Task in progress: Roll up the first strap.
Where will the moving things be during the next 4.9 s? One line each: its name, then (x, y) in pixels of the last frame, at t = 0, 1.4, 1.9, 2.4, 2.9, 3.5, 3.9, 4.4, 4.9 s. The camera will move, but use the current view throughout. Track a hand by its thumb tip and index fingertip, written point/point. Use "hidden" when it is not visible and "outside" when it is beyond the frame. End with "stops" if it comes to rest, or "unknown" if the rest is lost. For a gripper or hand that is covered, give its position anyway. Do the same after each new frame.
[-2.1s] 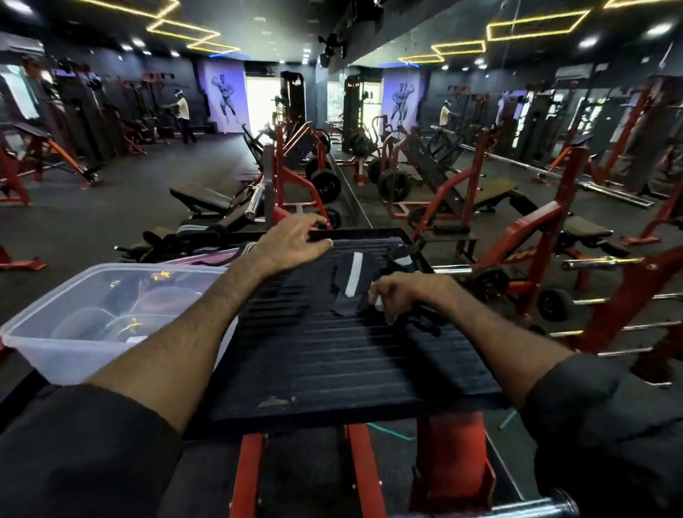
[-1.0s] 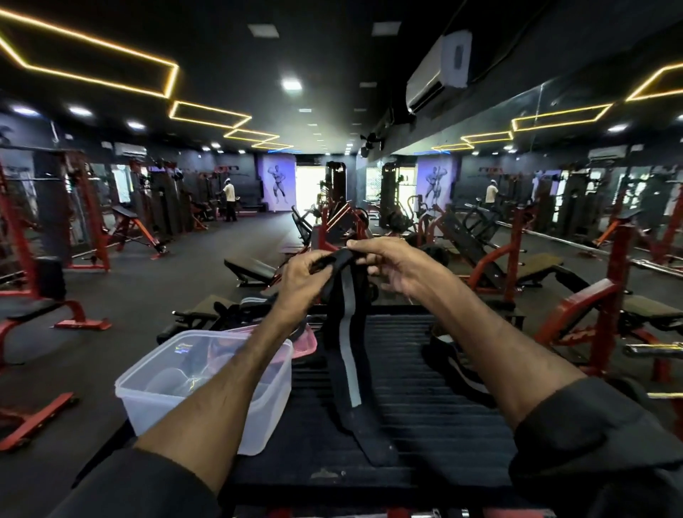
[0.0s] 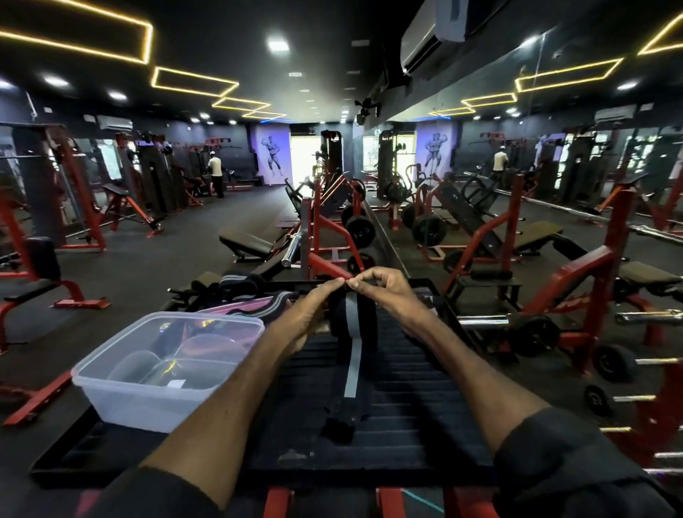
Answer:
black wrist strap with grey stripe: (353, 344) (350, 361) (351, 356) (354, 358) (352, 356) (360, 357) (361, 357) (362, 360) (370, 378)
left hand: (344, 282)/(353, 288) (348, 327)/(347, 311) (344, 321)/(343, 304) (345, 309)/(348, 303) (344, 321)/(341, 304) (350, 320)/(349, 307) (353, 324)/(351, 305) (354, 321)/(353, 307) (349, 332)/(355, 329)
right hand: (355, 287)/(354, 287) (354, 324)/(354, 310) (350, 306)/(351, 315) (357, 310)/(355, 303) (356, 300)/(351, 290) (356, 313)/(357, 304) (367, 297)/(362, 293) (367, 306)/(366, 302) (366, 323)/(365, 311)

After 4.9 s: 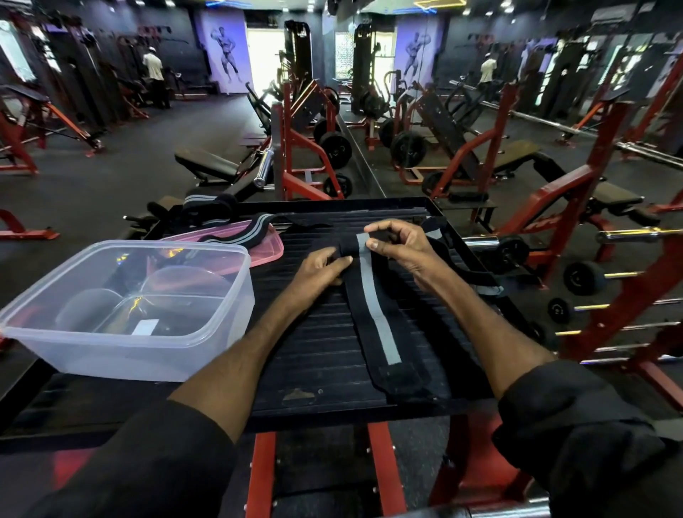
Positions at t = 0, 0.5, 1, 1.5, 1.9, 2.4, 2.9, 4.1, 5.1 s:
black wrist strap with grey stripe: (376, 308) (378, 314) (377, 316) (375, 318) (376, 316) (376, 313) (369, 306) (368, 296) (372, 292)
left hand: (351, 258)/(357, 255) (363, 258)/(350, 269) (361, 274)/(354, 261) (357, 277)/(353, 262) (363, 289)/(356, 267) (362, 273)/(358, 258) (360, 289)/(353, 260) (363, 300)/(356, 267) (362, 287)/(361, 275)
right hand: (371, 247)/(369, 234) (372, 274)/(371, 254) (372, 252)/(363, 263) (371, 270)/(367, 255) (375, 270)/(366, 255) (373, 258)/(367, 264) (377, 267)/(367, 252) (376, 270)/(364, 259) (386, 301)/(370, 266)

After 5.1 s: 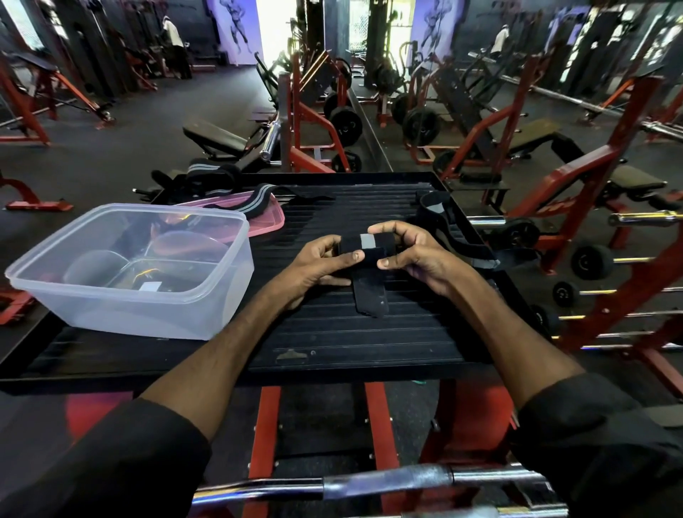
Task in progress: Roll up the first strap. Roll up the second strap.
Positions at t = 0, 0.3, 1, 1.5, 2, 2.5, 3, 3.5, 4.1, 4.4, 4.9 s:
black wrist strap with grey stripe: (367, 261) (370, 256) (365, 244) (365, 247) (360, 261) (346, 278) (330, 270) (339, 256) stops
black wrist strap with grey stripe: (450, 231) (450, 231) (450, 231) (450, 231) (450, 231) (450, 231) (450, 231) (450, 230) (428, 273) (422, 271) (420, 266)
left hand: (358, 256)/(358, 245) (362, 269)/(357, 244) (357, 259)/(363, 243) (365, 263)/(355, 234) (360, 277)/(353, 239) (336, 276)/(349, 246) (328, 216)/(325, 196) (419, 212)/(419, 201) (403, 239)/(401, 248) (405, 240)/(406, 247) (403, 240)/(407, 249)
right hand: (381, 270)/(366, 236) (380, 240)/(370, 228) (373, 250)/(369, 229) (382, 266)/(368, 224) (372, 271)/(359, 254) (349, 283)/(330, 263) (343, 288)/(336, 245) (461, 260)/(456, 240) (421, 303)/(405, 293) (444, 236)/(450, 221) (444, 222)/(444, 216)

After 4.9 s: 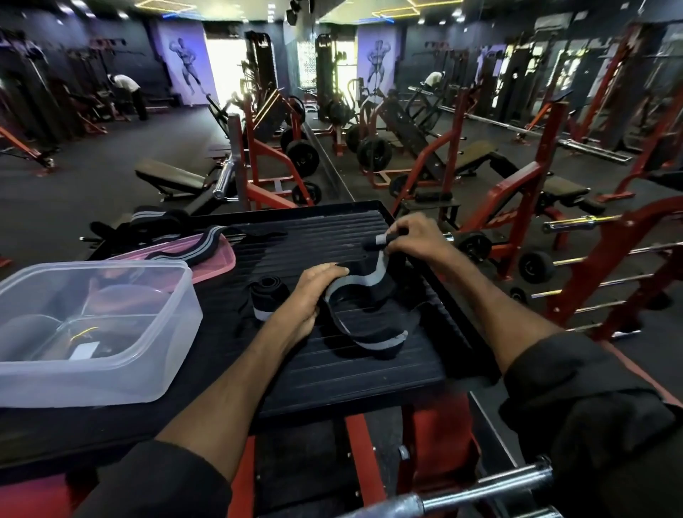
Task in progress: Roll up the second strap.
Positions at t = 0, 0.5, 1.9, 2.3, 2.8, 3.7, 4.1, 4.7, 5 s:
black wrist strap with grey stripe: (365, 296) (346, 293) (335, 303) (329, 303) (329, 309) (330, 310) (329, 310) (346, 304) (365, 302)
left hand: (348, 272)/(354, 279) (336, 265)/(331, 242) (317, 236)/(317, 223) (313, 235)/(317, 226) (321, 234)/(319, 224) (319, 251)/(316, 233) (321, 252)/(322, 228) (322, 220)/(326, 223) (350, 237)/(348, 236)
right hand: (386, 250)/(385, 245) (363, 226)/(359, 213) (332, 224)/(324, 214) (324, 242)/(318, 217) (329, 220)/(322, 216) (331, 226)/(321, 216) (322, 224)/(314, 229) (338, 223)/(333, 218) (359, 236)/(356, 228)

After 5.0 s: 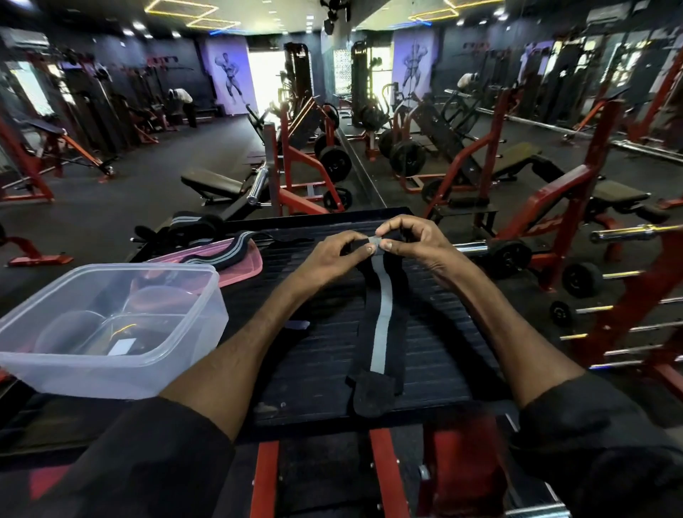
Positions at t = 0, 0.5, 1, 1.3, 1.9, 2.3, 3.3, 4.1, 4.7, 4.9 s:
black wrist strap with grey stripe: (383, 315) (384, 313) (388, 320) (389, 323) (395, 320) (391, 325) (403, 334) stops
left hand: (372, 246)/(371, 245) (385, 257)/(382, 238) (393, 244)/(392, 239) (390, 241)/(387, 240) (400, 272)/(395, 253) (399, 270)/(395, 250) (396, 297)/(391, 272) (396, 293)/(392, 272) (394, 300)/(394, 271) (392, 300)/(393, 271)
right hand: (382, 246)/(379, 237) (395, 233)/(386, 233) (405, 229)/(396, 226) (396, 236)/(393, 223) (410, 247)/(403, 238) (414, 251)/(405, 257) (411, 270)/(406, 272) (410, 280)/(407, 268) (406, 271)/(394, 281) (406, 276)/(399, 276)

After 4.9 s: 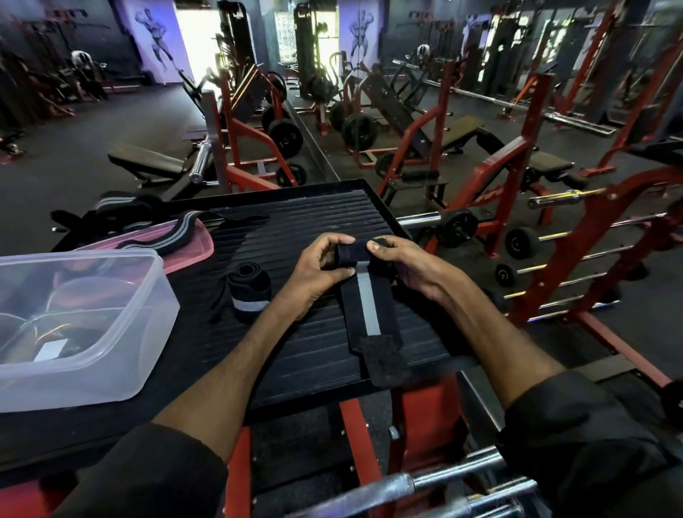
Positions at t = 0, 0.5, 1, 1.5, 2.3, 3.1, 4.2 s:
black wrist strap with grey stripe: (367, 302) (368, 291) (363, 291) (362, 287) (376, 278) (364, 274) (351, 276)
left hand: (354, 273)/(353, 243) (357, 268)/(352, 252) (358, 269)/(351, 240) (356, 261)/(355, 253) (356, 261)/(363, 257) (359, 286)/(350, 259) (360, 301)/(351, 253)
right hand: (366, 247)/(360, 248) (371, 271)/(364, 242) (367, 239)/(357, 248) (359, 269)/(358, 249) (369, 280)/(369, 251) (372, 256)/(359, 260) (367, 296)/(349, 249)

